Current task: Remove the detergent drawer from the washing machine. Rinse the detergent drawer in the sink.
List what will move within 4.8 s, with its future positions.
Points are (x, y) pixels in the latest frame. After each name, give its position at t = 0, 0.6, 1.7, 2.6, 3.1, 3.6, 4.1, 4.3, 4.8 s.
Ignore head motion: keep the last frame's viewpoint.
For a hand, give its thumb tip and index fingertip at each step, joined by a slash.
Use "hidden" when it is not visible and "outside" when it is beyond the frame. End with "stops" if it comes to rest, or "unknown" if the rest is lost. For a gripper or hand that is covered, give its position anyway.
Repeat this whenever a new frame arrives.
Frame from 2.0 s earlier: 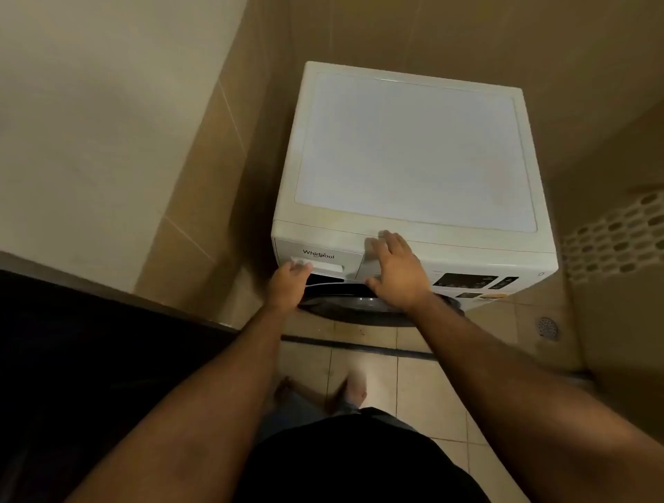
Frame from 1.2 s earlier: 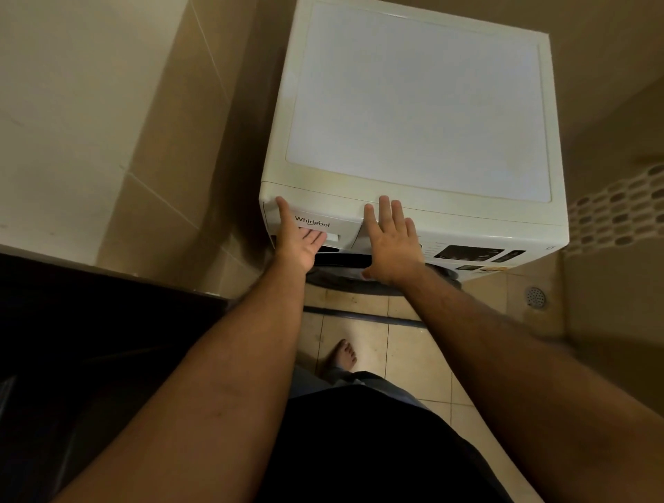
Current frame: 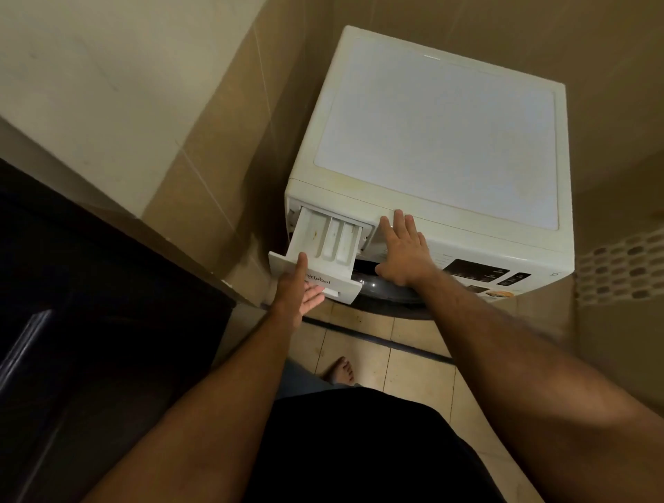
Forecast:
white detergent drawer: (323, 249) (323, 253) (319, 255) (315, 287) (429, 251) (628, 267) outside outside outside
left hand: (308, 257)/(308, 270) (309, 272)/(308, 284) (301, 282)/(297, 290) (273, 329)/(277, 328) (357, 283)/(350, 273) (512, 280)/(514, 272) outside outside outside
right hand: (384, 269)/(387, 214) (360, 265)/(367, 243) (348, 267)/(350, 227) (334, 313)/(349, 295) (434, 295)/(457, 272) (637, 321)/(655, 297) outside outside outside

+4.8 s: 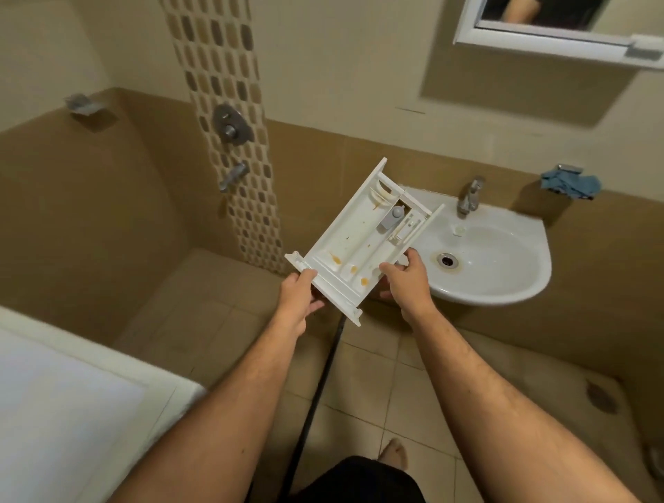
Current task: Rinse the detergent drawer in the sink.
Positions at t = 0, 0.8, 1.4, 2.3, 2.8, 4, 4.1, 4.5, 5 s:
white detergent drawer: (366, 240) (463, 212) (469, 227) (466, 236) stops
left hand: (313, 272)/(315, 270) (419, 207)/(420, 210) (437, 205)/(438, 208) (438, 212)/(436, 221) (442, 213)/(439, 222) (441, 221)/(425, 215) (441, 222)/(425, 216) (443, 226)/(435, 206) (441, 229)/(430, 213)
right hand: (385, 264)/(393, 247) (511, 221)/(514, 219) (514, 251)/(516, 252) (506, 253)/(504, 258) (504, 255)/(508, 262) (480, 181)/(487, 181) (474, 182)/(477, 182) (478, 189)/(476, 183) (480, 195)/(473, 185)

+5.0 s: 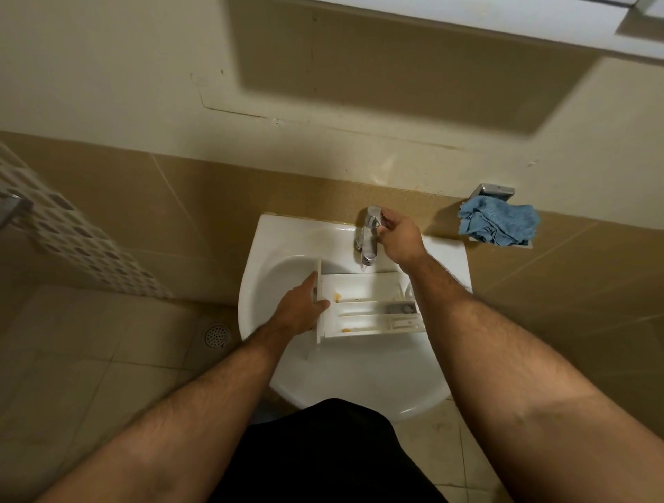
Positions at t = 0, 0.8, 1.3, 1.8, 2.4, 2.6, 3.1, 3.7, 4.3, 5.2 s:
white detergent drawer: (366, 305) (366, 305) (351, 301) (345, 298) (340, 297) (331, 303) (309, 296) (309, 295) (318, 287) (349, 294)
left hand: (327, 302)/(313, 269) (325, 301)/(310, 273) (305, 301)/(305, 268) (295, 298)/(295, 265) (285, 293)/(285, 261) (279, 294)/(277, 258) (255, 287)/(252, 249) (254, 286)/(254, 249) (267, 277)/(261, 243) (301, 292)/(293, 263)
right hand: (381, 233)/(371, 215) (380, 231)/(377, 220) (338, 295)/(344, 267) (364, 280)/(388, 258) (355, 290)/(369, 264) (367, 285)/(387, 271) (359, 274)/(355, 281) (358, 270)/(354, 277) (361, 271)/(363, 279) (378, 278)/(385, 282)

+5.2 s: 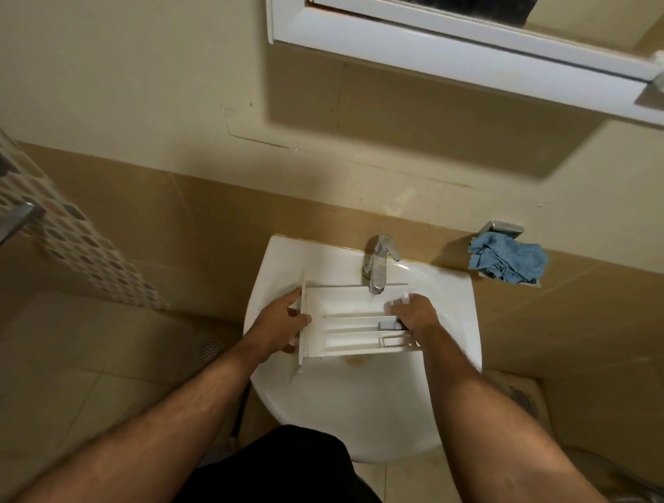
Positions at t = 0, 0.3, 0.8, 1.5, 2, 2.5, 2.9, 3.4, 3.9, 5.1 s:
white detergent drawer: (356, 322) (362, 329) (382, 326) (391, 330) (398, 330) (388, 328) (389, 325) (392, 322) (390, 323) (360, 323)
left hand: (308, 317)/(302, 288) (312, 329)/(309, 304) (329, 328)/(332, 301) (340, 329)/(338, 308) (344, 318)/(348, 306) (329, 303)/(329, 299) (334, 302)/(327, 293) (336, 302)/(327, 292) (334, 300)/(325, 288) (300, 282)/(302, 286)
right hand: (385, 306)/(391, 310) (400, 307)/(404, 312) (430, 299)/(452, 285) (407, 294)/(406, 297) (415, 288)/(414, 294) (397, 294)/(394, 293) (401, 291)/(403, 274) (355, 323)/(356, 319) (360, 331)/(364, 329) (358, 321)/(364, 327)

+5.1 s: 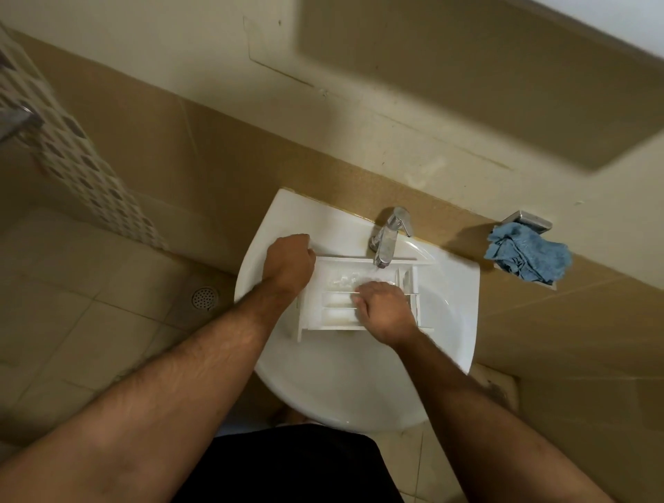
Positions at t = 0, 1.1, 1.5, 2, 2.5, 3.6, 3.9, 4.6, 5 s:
white detergent drawer: (359, 295) (340, 292) (378, 307) (408, 300) (418, 305) (366, 307) (369, 308) (360, 326) (364, 302)
left hand: (304, 242)/(305, 247) (302, 229)/(298, 226) (324, 260)/(323, 254) (347, 262)/(350, 261) (353, 267)/(353, 259) (312, 294)/(305, 296) (307, 299)/(301, 297) (330, 276)/(324, 282) (332, 258)/(332, 264)
right hand: (357, 293)/(362, 300) (389, 292)/(380, 299) (435, 294)/(430, 309) (469, 281)/(467, 298) (480, 284)/(474, 294) (399, 257)/(401, 263) (429, 252)/(443, 248) (401, 288)/(393, 292) (394, 265)/(389, 266)

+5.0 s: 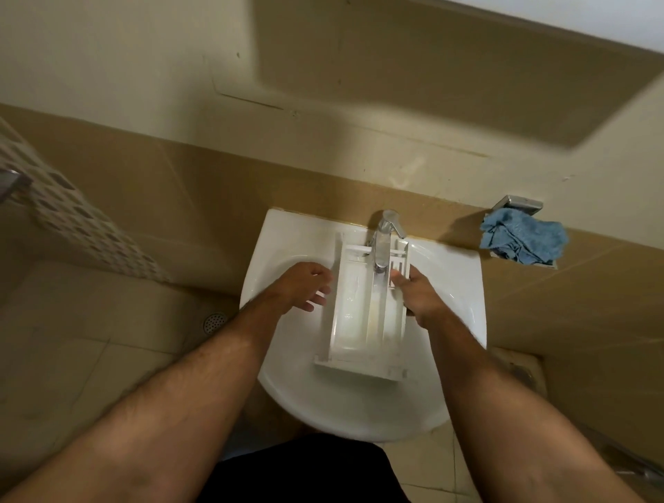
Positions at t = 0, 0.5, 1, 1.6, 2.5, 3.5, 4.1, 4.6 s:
left hand: (329, 272)/(330, 277) (349, 237)/(349, 228) (337, 245)/(341, 244) (333, 246)/(339, 246) (335, 242)/(340, 243) (333, 243)/(339, 245) (321, 266)/(326, 269) (311, 260)/(317, 259)
right hand: (392, 268)/(387, 269) (397, 297)/(396, 301) (408, 292)/(405, 292) (357, 311)/(371, 303) (362, 315)/(368, 309) (370, 324)/(370, 315) (387, 330)/(382, 323) (357, 291)/(373, 291)

